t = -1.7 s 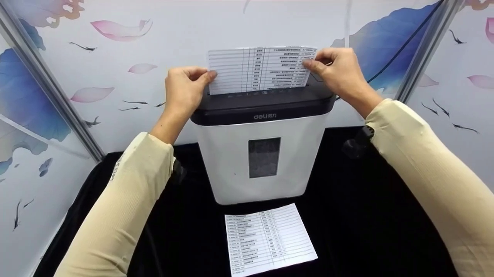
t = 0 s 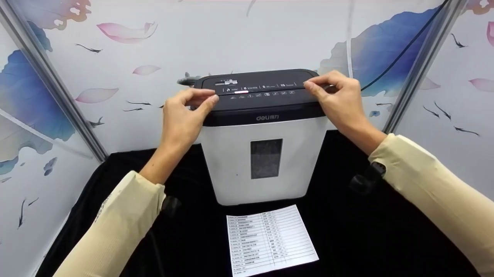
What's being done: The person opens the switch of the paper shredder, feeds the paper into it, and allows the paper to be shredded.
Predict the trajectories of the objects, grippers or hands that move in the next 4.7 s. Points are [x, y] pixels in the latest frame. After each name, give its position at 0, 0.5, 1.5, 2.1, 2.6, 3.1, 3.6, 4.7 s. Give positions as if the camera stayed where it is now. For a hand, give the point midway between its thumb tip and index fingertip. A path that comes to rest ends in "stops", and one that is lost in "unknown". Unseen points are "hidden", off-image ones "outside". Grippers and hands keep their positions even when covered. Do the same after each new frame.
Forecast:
left hand: [221, 97] [225, 112] [235, 154] [233, 178] [234, 194] [233, 215] [232, 230] [234, 238]
right hand: [308, 86] [311, 100] [309, 140] [306, 162] [304, 178] [302, 196] [303, 209] [305, 222]

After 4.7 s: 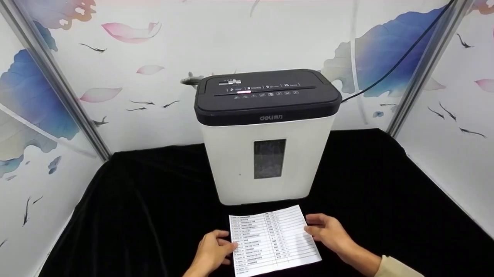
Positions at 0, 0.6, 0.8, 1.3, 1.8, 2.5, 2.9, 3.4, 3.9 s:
printed paper sheet: [273, 239] [275, 238] [275, 238] [274, 234] [273, 230] [271, 217] [272, 206] [269, 195] [266, 176]
left hand: [237, 238] [241, 240] [242, 241] [239, 238] [238, 232] [235, 221] [233, 209] [230, 200] [224, 181]
right hand: [308, 223] [306, 229] [306, 229] [308, 226] [313, 222] [312, 211] [313, 202] [311, 190] [311, 172]

